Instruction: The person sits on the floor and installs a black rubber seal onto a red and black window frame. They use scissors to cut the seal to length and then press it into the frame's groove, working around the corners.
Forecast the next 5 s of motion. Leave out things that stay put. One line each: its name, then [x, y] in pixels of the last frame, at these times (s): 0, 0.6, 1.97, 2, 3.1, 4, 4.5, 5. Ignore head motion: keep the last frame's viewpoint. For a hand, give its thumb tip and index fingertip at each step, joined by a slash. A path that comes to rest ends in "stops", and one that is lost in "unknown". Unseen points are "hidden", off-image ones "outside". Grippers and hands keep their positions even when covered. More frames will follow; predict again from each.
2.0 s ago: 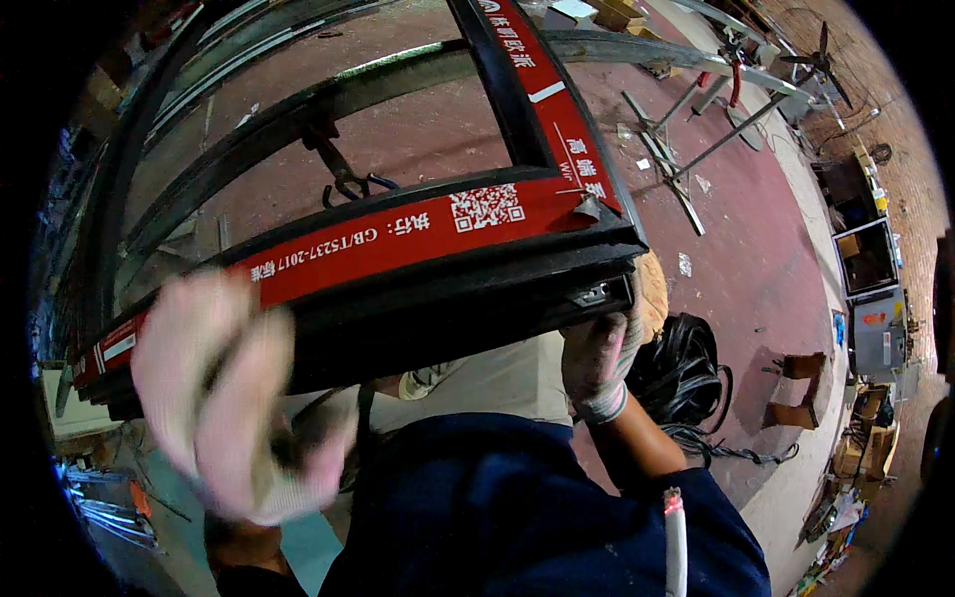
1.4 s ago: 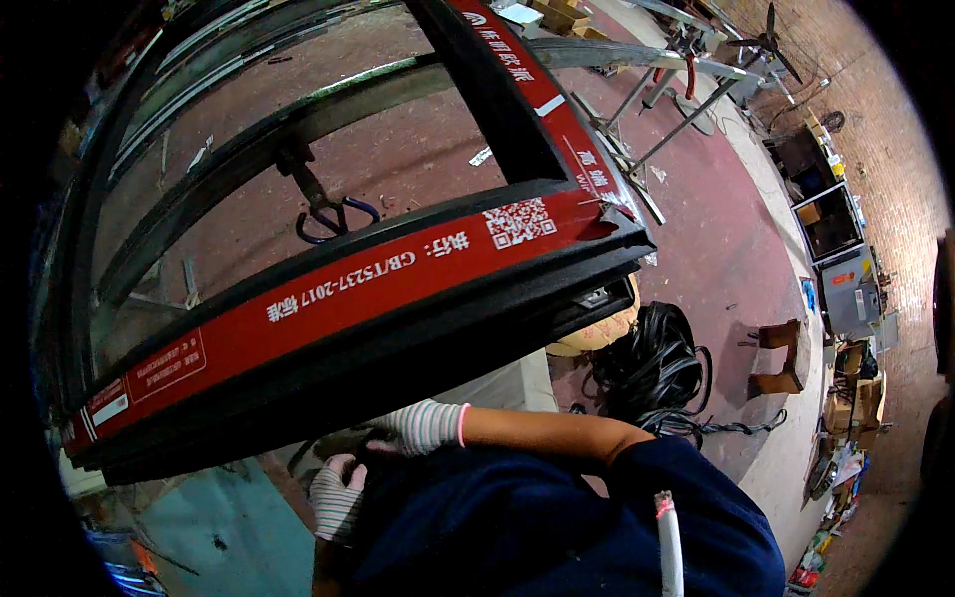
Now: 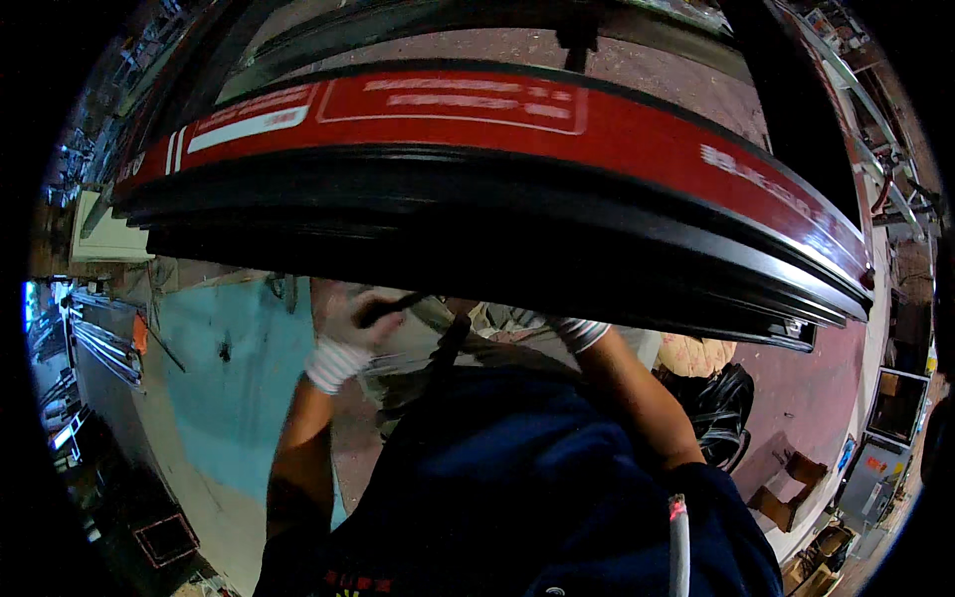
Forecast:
scissors with dark loop handles: [576, 57] [576, 57] [576, 57] [576, 57] hidden [736, 414] [723, 417] [727, 420]
black rubber seal strip: [397, 304] [391, 265] [625, 349] [619, 350] [626, 365] [707, 364] [700, 364] [698, 361]
left hand: [396, 316]/[392, 303] [322, 307]/[315, 294] [602, 332]/[612, 343] [594, 331]/[605, 346] [606, 364]/[606, 361] [675, 359]/[671, 356] [671, 364]/[663, 348] [668, 362]/[659, 357]
right hand: [541, 261]/[534, 248] [762, 219]/[757, 210] [617, 125]/[599, 115] [604, 121]/[585, 116] [630, 228]/[628, 200] [700, 434]/[691, 396] [684, 440]/[683, 419] [683, 439]/[684, 425]

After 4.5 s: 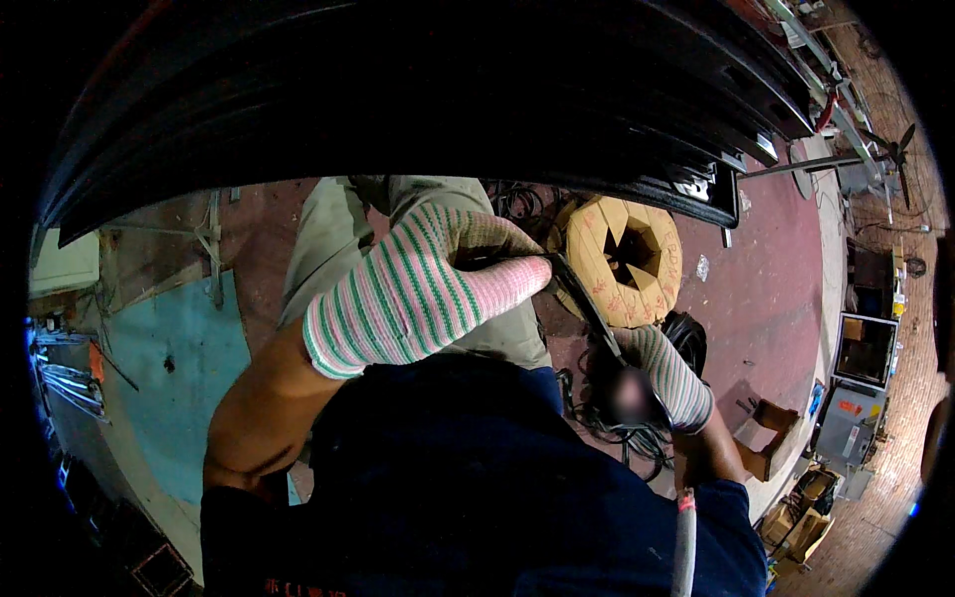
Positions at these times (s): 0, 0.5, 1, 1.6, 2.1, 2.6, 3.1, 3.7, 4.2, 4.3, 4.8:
scissors with dark loop handles: [609, 342] [610, 342] [626, 347] [636, 352] [576, 272] [458, 54] outside outside outside outside hidden
black rubber seal strip: [552, 264] [554, 265] [564, 269] [566, 270] [521, 237] [473, 250] [428, 263] [565, 82] [340, 348] [340, 348] [308, 348]
left hand: [533, 280]/[530, 266] [534, 281]/[529, 279] [556, 284]/[543, 281] [559, 283]/[542, 282] [505, 253]/[501, 285] [447, 268]/[453, 291] [399, 286]/[422, 264] [626, 65]/outside [580, 40]/outside [571, 36]/outside [602, 32]/outside
right hand: [593, 387]/[595, 363] [590, 386]/[595, 370] [596, 403]/[592, 377] [591, 397]/[597, 385] [554, 258]/[564, 258] [479, 155]/[478, 157] [422, 221]/[407, 188] [398, 371]/[381, 335] [395, 376]/[377, 337] [393, 375]/[376, 336] [387, 380]/[367, 339]

